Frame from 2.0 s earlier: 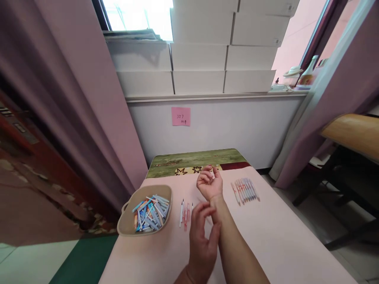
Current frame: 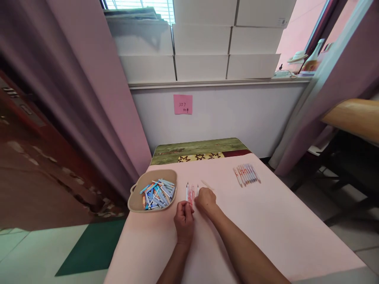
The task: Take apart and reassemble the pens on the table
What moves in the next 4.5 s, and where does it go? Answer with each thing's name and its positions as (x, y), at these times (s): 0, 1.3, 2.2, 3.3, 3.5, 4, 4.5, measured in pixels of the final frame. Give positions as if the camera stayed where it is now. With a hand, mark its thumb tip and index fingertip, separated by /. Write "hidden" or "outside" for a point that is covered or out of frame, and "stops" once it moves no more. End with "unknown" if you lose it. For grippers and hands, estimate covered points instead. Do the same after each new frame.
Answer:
white pen refill: (198, 190) (218, 209) (206, 216) (198, 212) (197, 214) (197, 212) (194, 206)
pink pen barrel: (193, 193) (193, 193) (193, 193) (193, 193) (193, 193) (193, 193) (217, 208)
left hand: (190, 204)/(191, 207) (195, 207)/(195, 205) (190, 206)/(191, 204) (191, 208)/(195, 207) (194, 208)/(197, 208) (196, 209)/(197, 207) (191, 205)/(192, 203)
right hand: (199, 198)/(199, 196) (225, 212)/(223, 213) (219, 217)/(216, 219) (205, 211)/(200, 207) (207, 193)/(202, 191) (199, 192)/(197, 193) (223, 212)/(222, 210)

